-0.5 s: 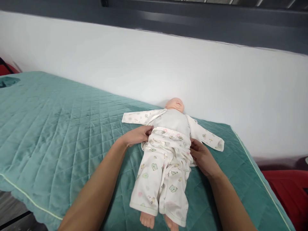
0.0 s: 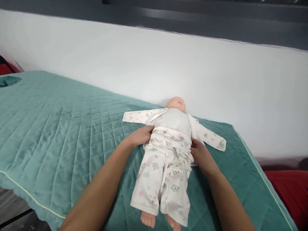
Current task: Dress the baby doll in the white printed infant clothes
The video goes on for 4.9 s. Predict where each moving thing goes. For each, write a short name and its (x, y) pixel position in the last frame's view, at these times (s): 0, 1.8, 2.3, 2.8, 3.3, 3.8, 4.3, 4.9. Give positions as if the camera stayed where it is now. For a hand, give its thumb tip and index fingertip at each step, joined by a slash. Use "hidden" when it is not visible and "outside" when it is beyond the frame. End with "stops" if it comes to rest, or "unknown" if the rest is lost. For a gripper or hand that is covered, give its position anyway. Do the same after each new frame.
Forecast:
white printed baby shirt: (192, 126) (192, 126) (192, 126) (192, 126) (193, 125) (192, 125) (147, 122) (149, 117)
right hand: (182, 147)/(180, 139) (185, 145)/(184, 140) (186, 145)/(187, 144) (189, 143)/(188, 139) (195, 139)/(194, 137) (191, 139)/(192, 138) (190, 140)/(192, 137) (196, 140)/(194, 142)

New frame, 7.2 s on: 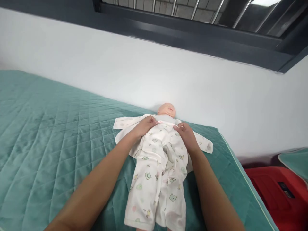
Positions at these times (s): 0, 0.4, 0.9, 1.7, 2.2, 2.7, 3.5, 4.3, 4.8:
left hand: (159, 121)/(155, 124) (150, 130)/(149, 131) (148, 134)/(148, 133) (151, 134)/(155, 133) (151, 136)/(155, 136) (156, 135)/(159, 134) (160, 132)/(162, 132) (161, 133)/(160, 132) (154, 124)/(159, 131)
right hand: (174, 125)/(179, 129) (180, 136)/(182, 138) (181, 143)/(180, 144) (175, 141)/(172, 133) (176, 143)/(172, 137) unknown

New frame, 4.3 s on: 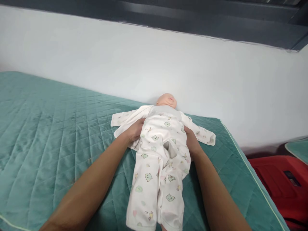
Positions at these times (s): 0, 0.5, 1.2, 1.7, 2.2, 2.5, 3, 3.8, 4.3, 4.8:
white printed baby pants: (161, 163) (161, 162) (161, 160) (160, 160) (159, 161) (160, 156) (160, 156) (161, 153) (160, 153) (160, 150)
left hand: (159, 126)/(159, 126) (151, 117)/(158, 124) (151, 123)/(152, 123) (154, 115)/(157, 114) (159, 116)/(155, 118) (157, 109)/(154, 110) (154, 111)/(153, 113) (151, 108)/(151, 108) (153, 112)/(157, 109) (149, 116)/(152, 113)

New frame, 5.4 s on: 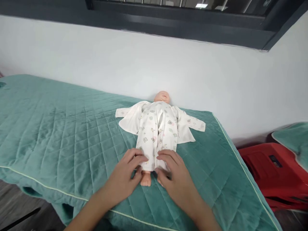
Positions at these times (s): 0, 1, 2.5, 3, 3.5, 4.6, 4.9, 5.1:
left hand: (140, 165)/(150, 160) (133, 170)/(137, 167) (135, 169)/(140, 165) (150, 181)/(157, 176) (159, 168)/(163, 168) (133, 177)/(136, 166) (137, 175)/(140, 173) (135, 181)/(140, 180)
right hand: (160, 167)/(156, 160) (154, 173)/(149, 174) (157, 178)/(151, 176) (175, 182)/(174, 169) (172, 174)/(168, 171) (169, 192)/(166, 180) (153, 176)/(148, 171) (153, 176)/(147, 174)

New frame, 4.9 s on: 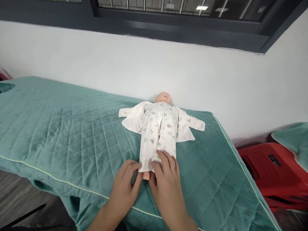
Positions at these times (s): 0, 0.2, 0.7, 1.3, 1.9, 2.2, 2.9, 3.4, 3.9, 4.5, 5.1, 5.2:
white printed baby shirt: (137, 117) (137, 117) (137, 117) (137, 117) (137, 117) (137, 117) (138, 118) (153, 112) (154, 113) (160, 122) stops
left hand: (139, 169)/(143, 168) (138, 175)/(143, 173) (129, 156)/(132, 152) (151, 138)/(155, 134) (146, 136)/(151, 135) (143, 139)/(147, 140) (128, 119)/(127, 121) (157, 119)/(155, 122) (153, 117)/(154, 122) (160, 100)/(163, 98) (160, 104)/(161, 104) (160, 103)/(161, 105)
right hand: (155, 171)/(150, 166) (154, 170)/(149, 169) (175, 165)/(172, 158) (178, 141)/(174, 143) (180, 146)/(176, 149) (182, 149)/(177, 152) (182, 126)/(185, 130) (193, 119)/(186, 118) (188, 116)/(183, 115) (169, 101)/(171, 105) (168, 103)/(168, 107) (169, 101)/(169, 105)

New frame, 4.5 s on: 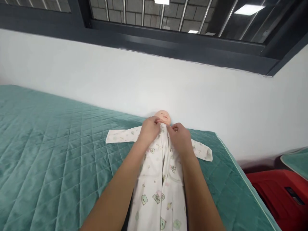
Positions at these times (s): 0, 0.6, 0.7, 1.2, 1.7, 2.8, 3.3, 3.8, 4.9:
left hand: (158, 124)/(161, 120) (157, 127)/(159, 128) (158, 127)/(158, 129) (163, 123)/(163, 125) (162, 126)/(162, 124) (159, 130)/(165, 126) (160, 128)/(165, 130) (160, 127)/(165, 129) (157, 126)/(163, 127)
right hand: (168, 125)/(171, 130) (167, 128)/(167, 132) (168, 126)/(168, 129) (167, 127)/(164, 125) (163, 129)/(163, 127) (161, 134)/(163, 126) (161, 133)/(163, 130) (162, 132)/(161, 134) (168, 127)/(166, 126)

